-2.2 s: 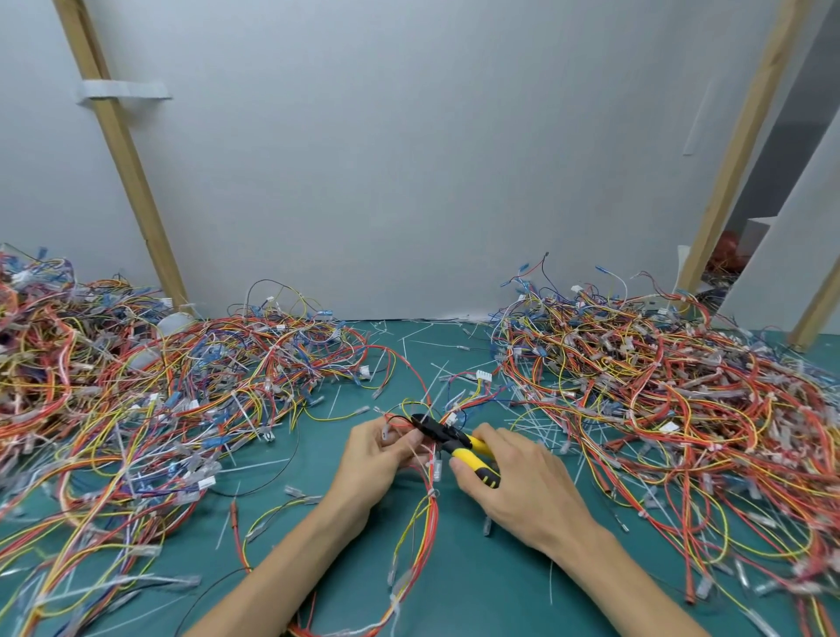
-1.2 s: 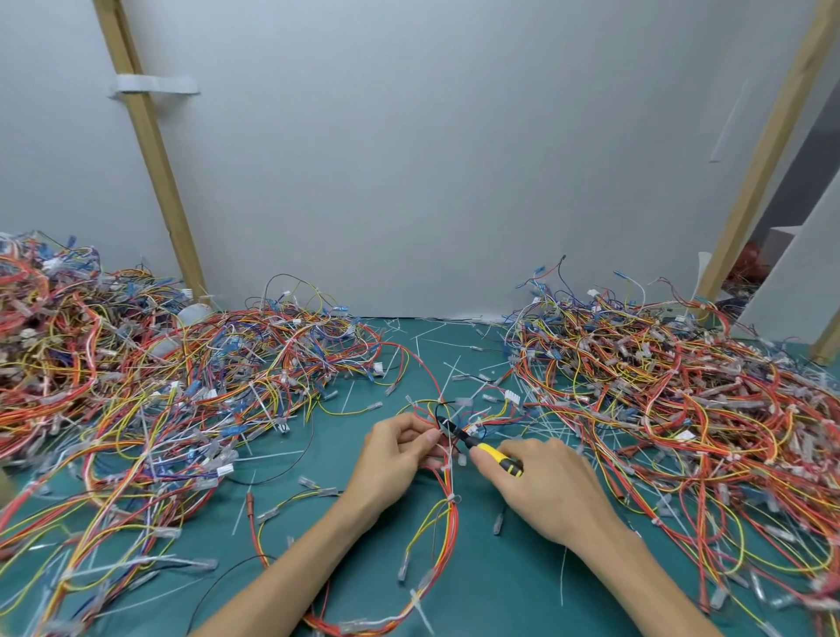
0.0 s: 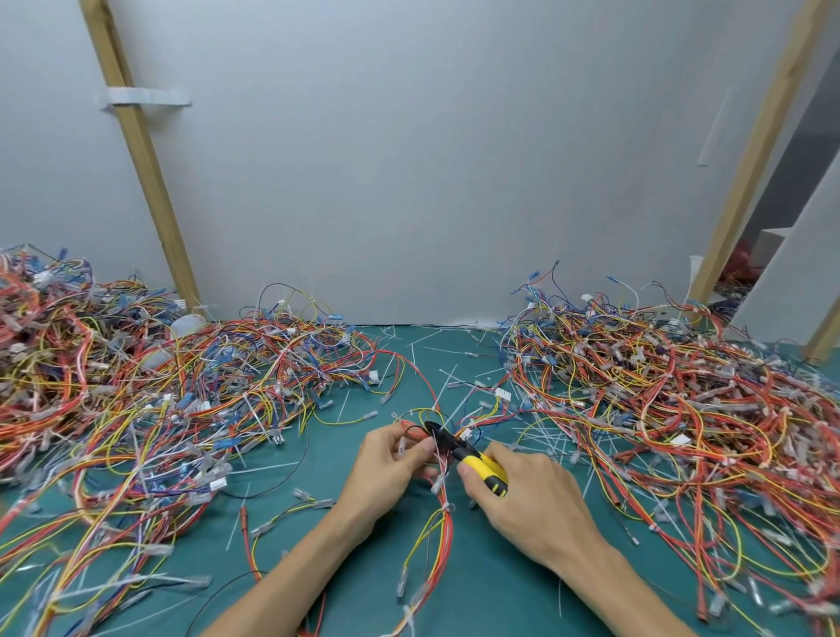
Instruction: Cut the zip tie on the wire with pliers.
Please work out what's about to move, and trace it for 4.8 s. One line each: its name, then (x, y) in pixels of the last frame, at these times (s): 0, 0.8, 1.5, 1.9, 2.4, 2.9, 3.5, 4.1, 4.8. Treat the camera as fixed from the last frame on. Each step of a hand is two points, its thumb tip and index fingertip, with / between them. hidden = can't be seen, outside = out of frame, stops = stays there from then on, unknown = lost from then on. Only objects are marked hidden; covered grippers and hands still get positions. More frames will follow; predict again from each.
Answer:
yellow and black pliers: (472, 460) (479, 450) (485, 454) (483, 456) (485, 448) (483, 452) (484, 454) (477, 457) (478, 456)
left hand: (432, 443)/(437, 448) (457, 452)/(457, 443) (439, 455)/(444, 450) (424, 448)/(440, 458) (445, 452)/(442, 445) (442, 435)/(441, 451) (436, 434)/(440, 449) stops
right hand: (466, 468)/(493, 478) (475, 460)/(502, 473) (477, 468)/(487, 455) (478, 471)/(482, 456) (479, 444)/(511, 486) (477, 454)/(509, 489) (476, 461)/(494, 468) (470, 459)/(506, 485) (465, 459)/(505, 485)

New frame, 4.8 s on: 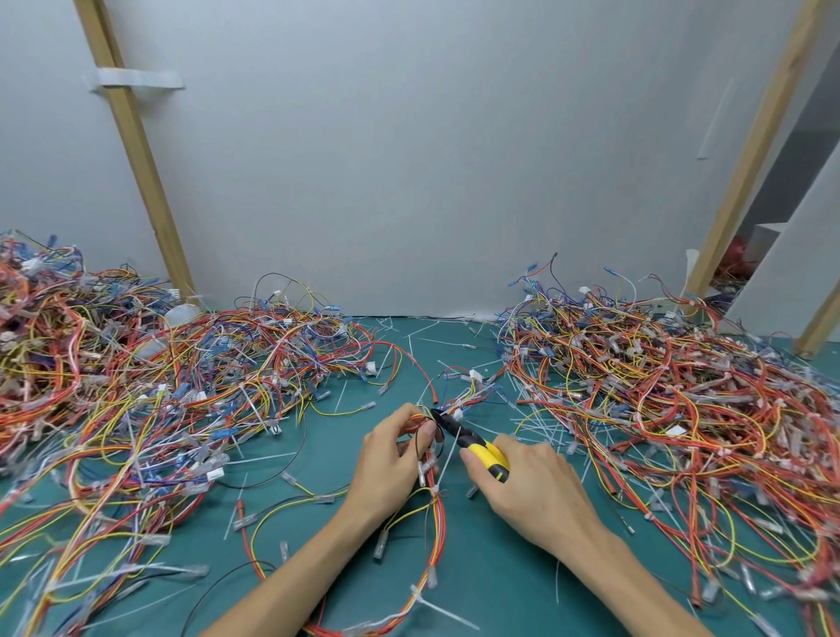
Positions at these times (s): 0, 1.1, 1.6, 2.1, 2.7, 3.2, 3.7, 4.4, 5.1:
yellow and black pliers: (476, 447) (481, 440) (508, 425) (530, 419) (539, 416) (542, 417) (552, 409) (539, 413) (521, 415)
red and yellow zip-tied wire harness: (438, 507) (442, 500) (446, 499) (449, 495) (467, 514) (475, 524) (462, 511) (476, 522) (476, 538)
left hand: (433, 422)/(436, 439) (432, 419)/(428, 433) (439, 431)/(386, 364) (402, 409)/(446, 428) (449, 437)/(471, 427) (481, 495)/(469, 488) (474, 473)/(455, 466) (430, 417)/(438, 399) (421, 428)/(450, 438)
right hand: (464, 449)/(503, 475) (472, 446)/(506, 470) (507, 409)/(486, 444) (531, 396)/(495, 429) (543, 396)/(499, 422) (546, 397)/(504, 418) (551, 396)/(518, 407) (528, 405)/(505, 418) (505, 414)/(490, 429)

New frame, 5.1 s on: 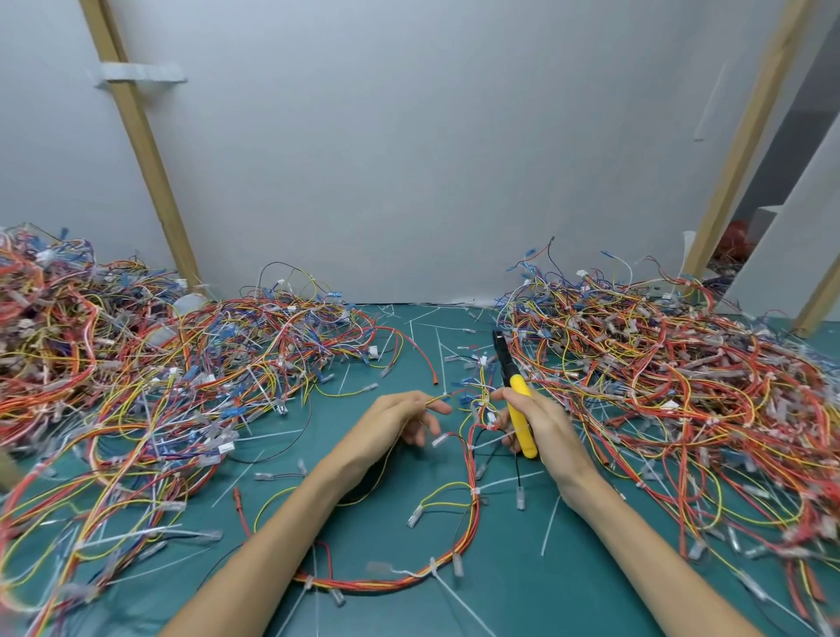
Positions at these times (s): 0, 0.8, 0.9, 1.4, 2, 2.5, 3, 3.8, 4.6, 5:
yellow and black pliers: (516, 390) (506, 393) (506, 393) (491, 410) (494, 416) stops
left hand: (421, 405)/(449, 413) (432, 413)/(448, 403) (432, 414)/(447, 402) (434, 417)/(450, 419) (443, 419)/(458, 417) (448, 414)/(457, 421) (449, 416)/(459, 421) (448, 415)/(460, 417) (450, 417)/(460, 421) (451, 417)/(462, 424)
right hand: (501, 389)/(487, 404) (496, 409)/(509, 401) (499, 417)/(512, 390) (489, 435)/(498, 395) (490, 438)/(512, 431) (493, 445)/(507, 419) (495, 450)/(503, 420) (493, 445)/(502, 426) (495, 445)/(496, 411) (492, 445)/(489, 406)

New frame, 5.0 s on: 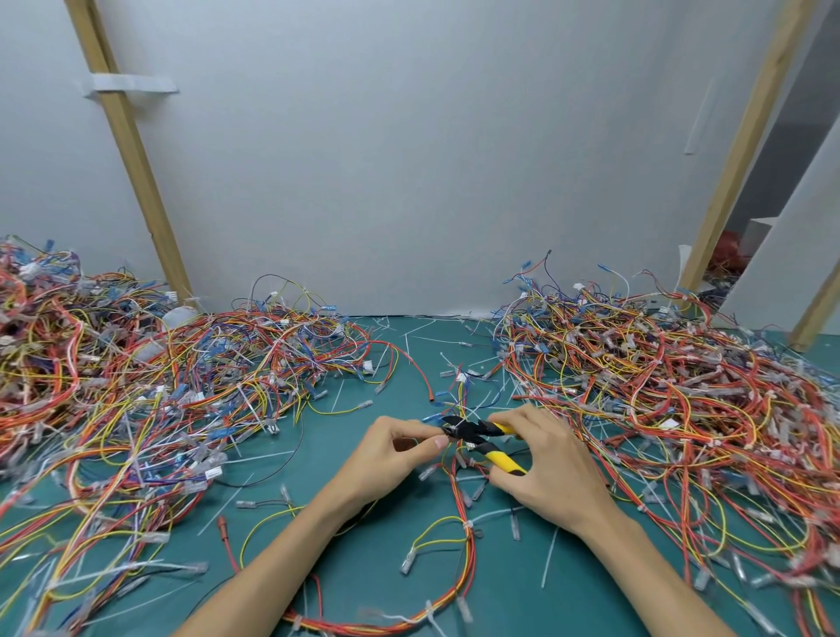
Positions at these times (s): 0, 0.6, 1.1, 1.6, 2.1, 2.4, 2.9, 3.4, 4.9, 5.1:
left hand: (448, 438)/(459, 447) (446, 440)/(459, 445) (446, 442)/(458, 444) (447, 442)/(459, 447) (448, 442)/(458, 449) (448, 441)/(458, 449) (449, 440)/(461, 444) (444, 434)/(458, 437) (438, 425)/(452, 432) (439, 425)/(452, 431)
right hand: (490, 468)/(487, 426) (486, 467)/(485, 431) (492, 465)/(487, 435) (491, 463)/(487, 433) (493, 464)/(486, 438) (492, 466)/(487, 434) (495, 465)/(488, 435) (493, 467)/(489, 433) (487, 436)/(515, 449) (487, 435)/(513, 449)

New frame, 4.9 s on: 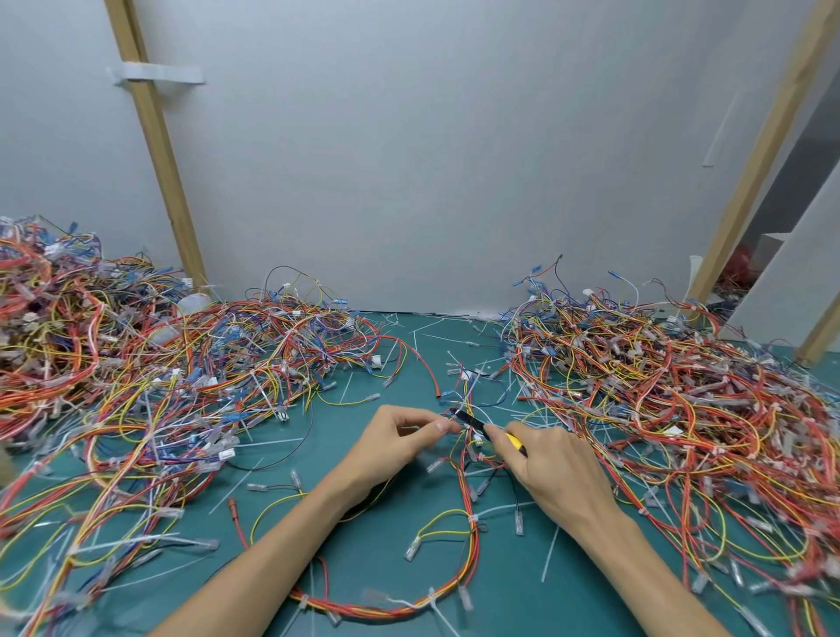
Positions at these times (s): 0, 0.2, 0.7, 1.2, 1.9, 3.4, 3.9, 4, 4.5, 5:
yellow and black pliers: (501, 436) (503, 435) (503, 435) (515, 424) (559, 437) (544, 446) (544, 446) (544, 446) (540, 444) (551, 401)
red and yellow zip-tied wire harness: (474, 533) (474, 531) (474, 531) (474, 530) (471, 528) (459, 528) (454, 529) (449, 522) (456, 519) (410, 536)
left hand: (446, 420)/(459, 427) (446, 420)/(459, 427) (446, 420)/(459, 427) (444, 418)/(458, 425) (423, 404)/(437, 412) (470, 477)/(454, 460) (471, 472)/(449, 453) (455, 460)/(445, 448) (470, 462)/(434, 447) (440, 457)/(448, 446)
right hand: (494, 432)/(519, 447) (494, 431)/(518, 448) (491, 430)/(523, 453) (502, 424)/(519, 434) (526, 428)/(539, 411) unknown

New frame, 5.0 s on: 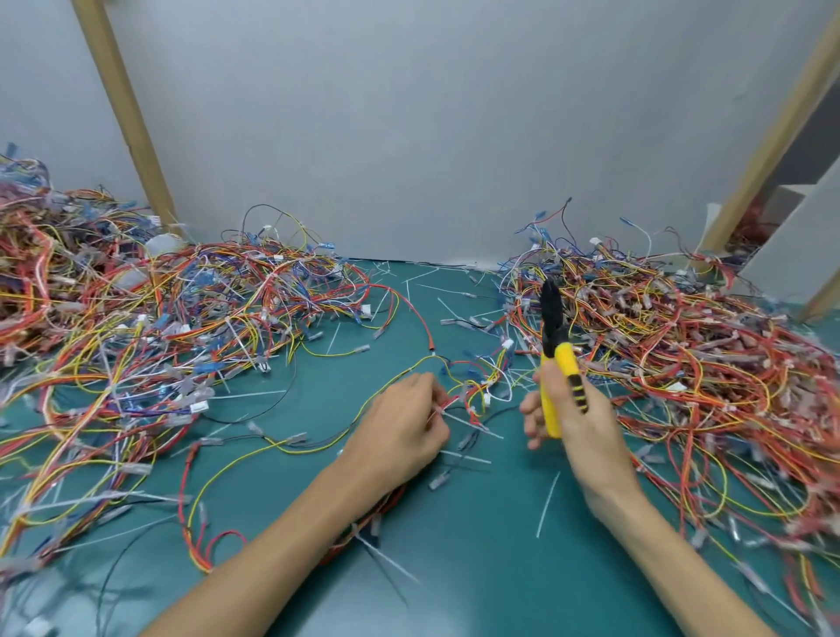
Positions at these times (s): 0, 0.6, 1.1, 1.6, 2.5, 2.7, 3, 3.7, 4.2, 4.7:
yellow and black pliers: (558, 355) (542, 350) (571, 359) (598, 360) (592, 357) (584, 352) (565, 341) (521, 352) (478, 377) (494, 371)
red and yellow zip-tied wire harness: (400, 491) (459, 392) (452, 456) (405, 404) (490, 410) (478, 438) (452, 416) (430, 387) (431, 393) (440, 399)
left hand: (434, 411)/(442, 400) (461, 396)/(449, 390) (473, 423)/(453, 421) (401, 309)/(481, 368) (495, 391)/(490, 389) (491, 386)/(492, 398) (470, 366)/(467, 386) (428, 340)/(432, 352) (425, 343)/(421, 353) (439, 349)/(441, 362)
right hand: (540, 361)/(528, 387) (488, 387)/(509, 366) (514, 372)/(535, 360) (543, 355)/(556, 351) (537, 360)/(546, 353) (530, 359)/(538, 356) (520, 358)/(526, 355) (521, 360)/(517, 365) (470, 388)/(489, 387) (485, 384)/(507, 365)

